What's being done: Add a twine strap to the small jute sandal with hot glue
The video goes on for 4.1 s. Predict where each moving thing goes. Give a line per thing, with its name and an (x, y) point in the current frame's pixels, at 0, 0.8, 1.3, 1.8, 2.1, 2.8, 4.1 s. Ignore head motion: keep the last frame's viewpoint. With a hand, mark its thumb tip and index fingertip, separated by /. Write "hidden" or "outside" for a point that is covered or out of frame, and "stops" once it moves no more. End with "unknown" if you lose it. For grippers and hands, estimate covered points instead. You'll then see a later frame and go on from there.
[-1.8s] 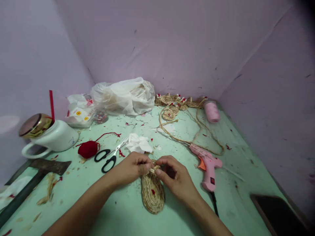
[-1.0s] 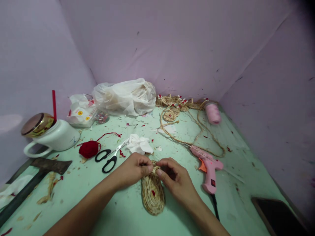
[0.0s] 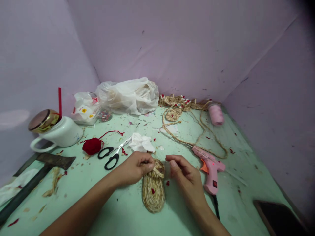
small jute sandal: (153, 187) (155, 193) (158, 180) (160, 180) (161, 180) (161, 186) (156, 179)
left hand: (155, 167)/(153, 172) (155, 164)/(158, 161) (154, 171)/(157, 170) (156, 162)/(155, 170) (157, 166)/(156, 162) (162, 168)/(161, 161) (158, 163)/(152, 163)
right hand: (171, 161)/(166, 160) (159, 172)/(160, 176) (167, 167)/(168, 171) (166, 164)/(167, 168) (167, 164)/(167, 167) (162, 167)/(161, 169) (257, 144)/(250, 144)

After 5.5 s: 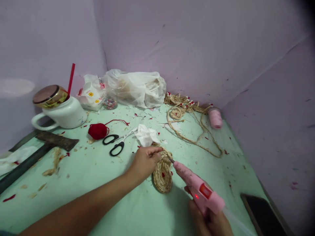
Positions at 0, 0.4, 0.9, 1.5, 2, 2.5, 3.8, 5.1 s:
pink hot glue gun: hidden (192, 186) (191, 187) (219, 177) (210, 165) stops
left hand: (162, 154)/(165, 150) (161, 154)/(165, 150) (161, 154)/(165, 149) (162, 156)/(163, 155) (162, 160)/(161, 158) (161, 158)/(162, 157) (166, 155)/(161, 157) (155, 152)/(154, 152)

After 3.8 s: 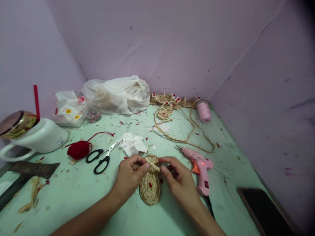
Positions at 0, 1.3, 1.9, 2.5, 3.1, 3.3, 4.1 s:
left hand: (151, 165)/(147, 167) (141, 162)/(140, 163) (140, 164)/(142, 164) (142, 164)/(143, 166) (143, 160)/(142, 164) (143, 164)/(143, 162) (146, 177)/(148, 160)
right hand: (163, 166)/(158, 161) (152, 162)/(151, 151) (150, 165)/(153, 150) (164, 157)/(167, 146) (168, 163)/(168, 153) (165, 169)/(164, 156) (166, 162)/(166, 157)

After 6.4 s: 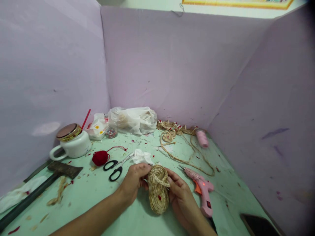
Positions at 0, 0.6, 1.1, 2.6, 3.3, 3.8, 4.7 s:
small jute sandal: (158, 189) (162, 190) (166, 182) (162, 181) (154, 192) stops
left hand: (153, 167)/(153, 174) (156, 170)/(154, 175) (162, 184)/(159, 177) (157, 193)/(157, 190) (153, 176)/(153, 177) (160, 182)/(165, 185) (150, 168)/(144, 179)
right hand: (167, 178)/(163, 169) (169, 174)/(164, 170) (170, 176)/(168, 168) (168, 191)/(165, 184) (171, 191)/(169, 177) (174, 188)/(165, 178) (172, 193)/(160, 173)

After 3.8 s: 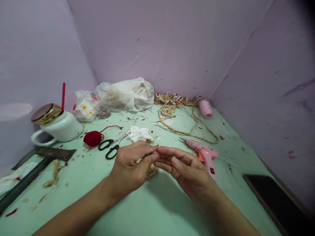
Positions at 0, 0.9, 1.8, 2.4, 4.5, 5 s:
long braided jute twine: (190, 129) (190, 129) (190, 129) (190, 129) (177, 124) (185, 123)
left hand: (156, 156)/(162, 158) (145, 143)/(138, 155) (129, 128)/(122, 138) (162, 161)/(156, 173) (106, 128)/(113, 127) (114, 130)/(119, 130)
right hand: (173, 161)/(161, 151) (171, 165)/(157, 146) (184, 148)/(183, 137) (159, 162)/(157, 162) (164, 109)/(166, 109) (147, 134)/(151, 133)

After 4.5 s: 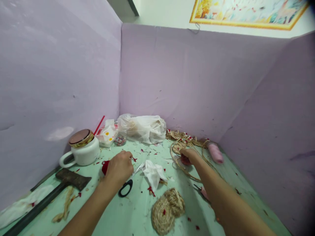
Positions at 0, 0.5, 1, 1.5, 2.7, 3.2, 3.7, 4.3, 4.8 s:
long braided jute twine: (190, 164) (209, 173) (208, 177) (209, 177) (208, 177) (208, 178) (206, 177) (205, 178) (203, 175)
ball of red yarn: (105, 168) (108, 167) (114, 169) stops
left hand: (128, 158)/(132, 158) (132, 161)/(136, 162) (162, 186)/(158, 186) (170, 201)/(164, 172) (166, 200)/(167, 200) (165, 196)/(162, 201) (169, 204)/(163, 210) (173, 203)/(165, 207) (172, 193)/(168, 199)
right hand: (177, 146)/(179, 146) (176, 178)/(177, 177) (168, 191)/(168, 203) (169, 198)/(166, 185) (168, 196)/(167, 207) (167, 208)/(171, 225) (169, 217)/(172, 232) (171, 209)/(172, 224) (174, 194)/(170, 202)

